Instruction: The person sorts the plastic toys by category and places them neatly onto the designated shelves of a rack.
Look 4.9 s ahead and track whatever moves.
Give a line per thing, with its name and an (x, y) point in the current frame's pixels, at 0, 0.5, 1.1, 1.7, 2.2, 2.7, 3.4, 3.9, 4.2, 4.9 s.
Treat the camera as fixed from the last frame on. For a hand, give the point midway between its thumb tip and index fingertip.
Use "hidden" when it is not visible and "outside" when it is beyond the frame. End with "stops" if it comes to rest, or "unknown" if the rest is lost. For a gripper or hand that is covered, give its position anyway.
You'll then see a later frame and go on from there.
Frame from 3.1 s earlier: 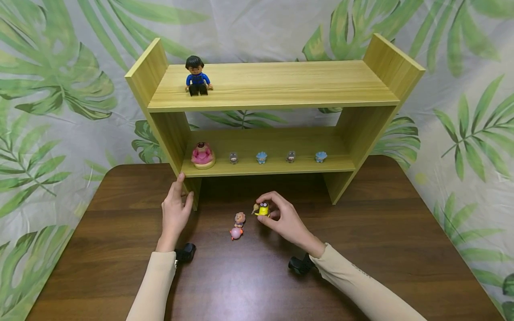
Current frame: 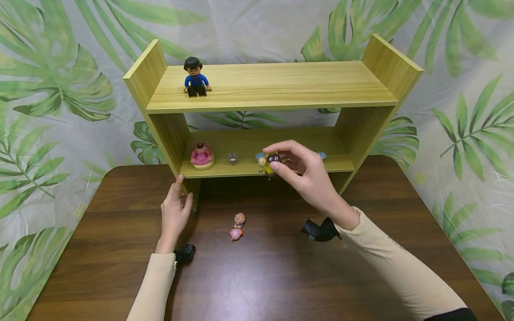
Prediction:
yellow minion figurine: (272, 164) (271, 150) (266, 128) (262, 101) (252, 87) (243, 79) (236, 75) stops
right hand: (272, 159) (273, 144) (268, 121) (264, 95) (254, 79) (244, 72) (238, 68) (238, 67) (245, 67) (265, 83)

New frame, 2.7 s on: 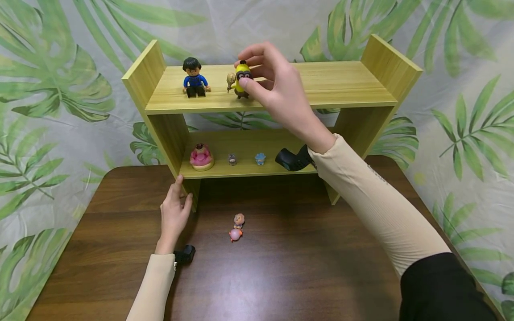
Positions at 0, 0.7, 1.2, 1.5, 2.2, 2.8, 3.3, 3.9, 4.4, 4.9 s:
right hand: (243, 72) (237, 68) (236, 67) (244, 68) (264, 84) (272, 111) (273, 138) (265, 167) (259, 189) (254, 205)

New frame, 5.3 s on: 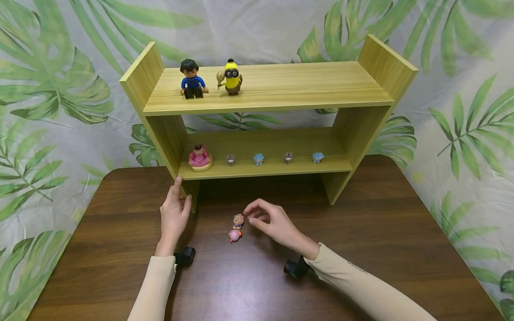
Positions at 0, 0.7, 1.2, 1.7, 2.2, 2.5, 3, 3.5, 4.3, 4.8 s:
pink toy duck: (234, 235) (234, 235) (234, 235) (234, 235) (234, 236) (236, 237) (240, 238) (247, 234) (260, 221) (266, 212)
right hand: (251, 215) (246, 225) (242, 229) (238, 231) (237, 234) (237, 235) (241, 236) (250, 229) (262, 215) (267, 208)

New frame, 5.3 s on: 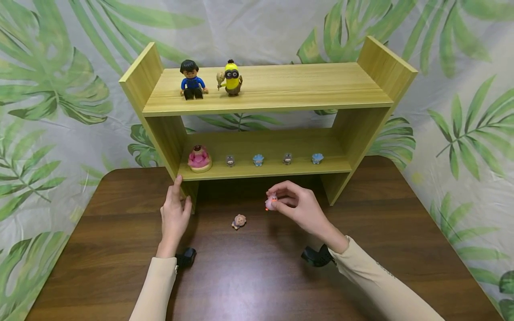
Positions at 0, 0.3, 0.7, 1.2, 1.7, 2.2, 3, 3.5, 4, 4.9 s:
pink toy duck: (271, 203) (276, 197) (281, 187) (284, 175) (285, 156) (285, 136) (281, 96) (276, 85) stops
right hand: (273, 199) (278, 192) (283, 182) (286, 172) (287, 153) (287, 132) (282, 91) (277, 78) (274, 79) (273, 79)

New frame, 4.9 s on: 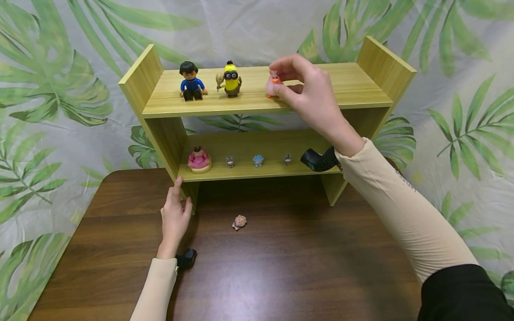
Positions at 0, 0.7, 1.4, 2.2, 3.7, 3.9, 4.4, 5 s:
right hand: (272, 80) (274, 80) (292, 86) (290, 125) (260, 198) (258, 204) (253, 214) (249, 221)

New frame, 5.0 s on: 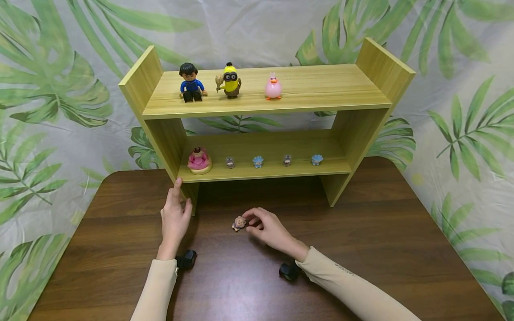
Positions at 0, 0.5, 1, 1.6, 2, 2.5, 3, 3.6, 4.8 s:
small round-headed doll figurine: (239, 223) (239, 223) (236, 225) (238, 230) (243, 232) (250, 228) (260, 218) (276, 200) (300, 161)
right hand: (249, 222) (242, 223) (237, 225) (241, 229) (245, 230) (251, 225) (260, 216) (275, 198) (302, 160)

